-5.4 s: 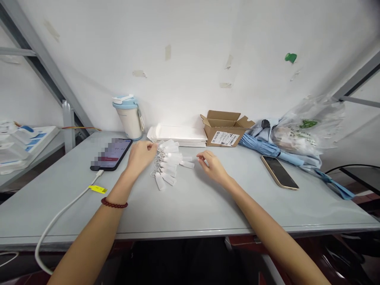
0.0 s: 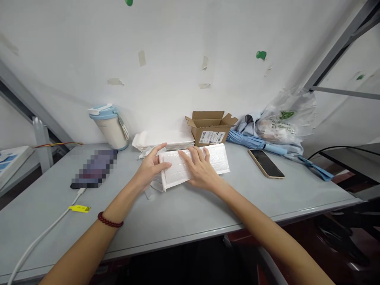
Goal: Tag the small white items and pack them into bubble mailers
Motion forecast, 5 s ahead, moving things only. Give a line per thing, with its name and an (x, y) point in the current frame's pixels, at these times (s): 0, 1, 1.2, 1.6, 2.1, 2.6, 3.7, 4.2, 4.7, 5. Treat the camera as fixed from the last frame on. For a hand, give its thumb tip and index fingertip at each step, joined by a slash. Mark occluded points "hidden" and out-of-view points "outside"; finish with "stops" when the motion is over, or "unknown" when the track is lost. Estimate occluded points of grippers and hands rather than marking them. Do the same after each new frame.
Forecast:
white bubble mailer: (195, 165) (193, 157) (198, 155) (201, 152) (202, 156) stops
left hand: (173, 163)/(167, 144) (148, 149)/(148, 145) (144, 153)/(143, 151) (148, 152)/(146, 157) (152, 152)/(149, 156) (154, 149)/(154, 153) unknown
right hand: (188, 174)/(180, 152) (190, 162)/(189, 146) (194, 157)/(194, 144) (196, 154)/(197, 144) (196, 157)/(194, 147) stops

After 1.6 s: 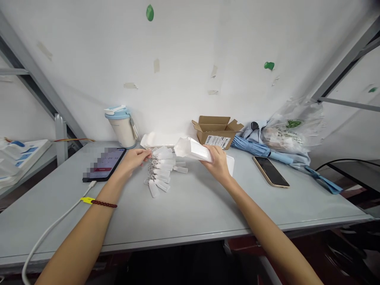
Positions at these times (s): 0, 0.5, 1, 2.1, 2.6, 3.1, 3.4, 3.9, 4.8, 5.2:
white bubble mailer: (205, 155) (207, 159) (210, 161) (209, 158) (208, 159) (208, 158) (209, 159) (207, 160) (201, 166) (205, 160)
left hand: (155, 152)/(153, 157) (159, 152)/(156, 156) (162, 149)/(161, 153) unknown
right hand: (200, 157)/(202, 147) (200, 159)/(199, 150) (202, 160)/(200, 151) (201, 159)/(201, 150) (201, 160)/(200, 150) (202, 160)/(200, 150) (201, 159)/(200, 151) (199, 161)/(199, 152) (194, 168)/(190, 158) (198, 161)/(197, 152)

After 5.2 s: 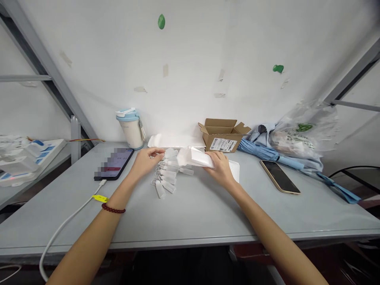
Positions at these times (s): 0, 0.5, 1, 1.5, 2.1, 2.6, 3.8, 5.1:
white bubble mailer: (211, 162) (215, 162) (210, 165) (206, 168) (200, 167) (216, 165) (221, 165) (226, 160)
left hand: (166, 155)/(166, 154) (166, 158)/(163, 160) (176, 158)/(175, 158) (183, 167)/(184, 168) (181, 168)/(176, 168) (184, 162)/(185, 153) (190, 172)/(195, 167) (191, 157)/(194, 158)
right hand: (204, 164)/(203, 155) (206, 162)/(206, 154) (203, 167)/(201, 157) (197, 170)/(196, 162) (194, 173)/(192, 158) (202, 169)/(190, 164) (202, 166)/(197, 169) (206, 169)/(202, 162)

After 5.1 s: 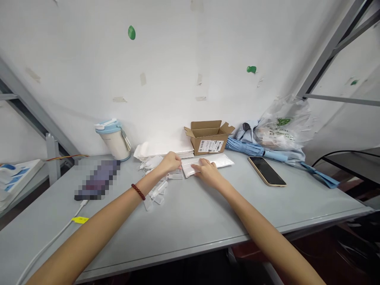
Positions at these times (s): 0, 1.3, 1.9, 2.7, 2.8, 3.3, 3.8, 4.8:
white bubble mailer: (164, 147) (165, 148) (169, 150) (188, 158) (189, 158) (198, 170) (207, 173) (210, 173)
left hand: (179, 163)/(182, 163) (166, 145)/(165, 146) (167, 165)/(172, 156) (175, 171)/(181, 163) (164, 162)/(166, 153) (174, 168)/(175, 165) (170, 167)/(170, 175) (174, 168)/(177, 165)
right hand: (196, 173)/(191, 166) (194, 170)/(191, 162) (189, 164)/(204, 146) (200, 167)/(189, 154) (201, 166)/(190, 153) (185, 182)/(184, 155) (187, 176)/(188, 153) (191, 172)/(191, 156)

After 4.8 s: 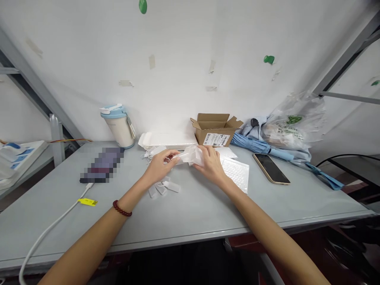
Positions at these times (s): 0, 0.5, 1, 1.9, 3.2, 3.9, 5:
white bubble mailer: (216, 166) (213, 169) (214, 168) (214, 168) (212, 170) (211, 174) (207, 170)
small white tag: (172, 187) (172, 187) (174, 188) (173, 152) hidden hidden hidden
left hand: (180, 158)/(182, 156) (182, 161)/(184, 156) (176, 190)/(183, 181) (172, 152)/(170, 147) (181, 159)/(176, 149) (184, 163)/(179, 163) (183, 167)/(181, 169)
right hand: (195, 163)/(197, 148) (192, 167)/(191, 150) (193, 163)/(196, 148) (193, 163)/(195, 148) (189, 167)/(190, 152) (183, 175)/(185, 154) (192, 175)/(185, 160)

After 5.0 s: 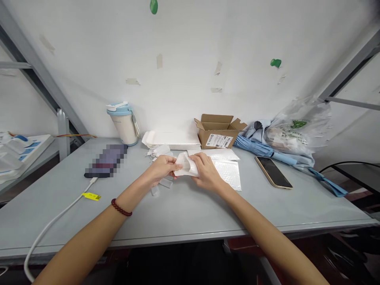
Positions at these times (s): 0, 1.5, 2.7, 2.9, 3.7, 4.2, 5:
white bubble mailer: (210, 170) (213, 168) (211, 170) (209, 170) (197, 165) (200, 160) (223, 166)
small white tag: (163, 150) (165, 147) (183, 164) (182, 163) hidden hidden hidden
left hand: (186, 166)/(183, 168) (159, 145)/(159, 145) (189, 169)/(187, 168) (189, 169)/(185, 167) (184, 165)/(183, 160) (180, 152)/(181, 156) (192, 165)/(194, 160)
right hand: (194, 174)/(188, 159) (198, 167)/(195, 152) (192, 173)/(187, 159) (191, 175)/(185, 157) (197, 168)/(180, 159) (199, 163)/(191, 151) (201, 155)/(199, 157)

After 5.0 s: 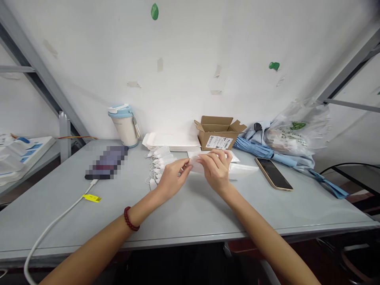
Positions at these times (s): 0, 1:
white bubble mailer: (223, 168) (223, 176)
left hand: (192, 167)/(194, 162) (199, 190)/(199, 184)
right hand: (201, 157)/(199, 159) (197, 166)/(198, 163)

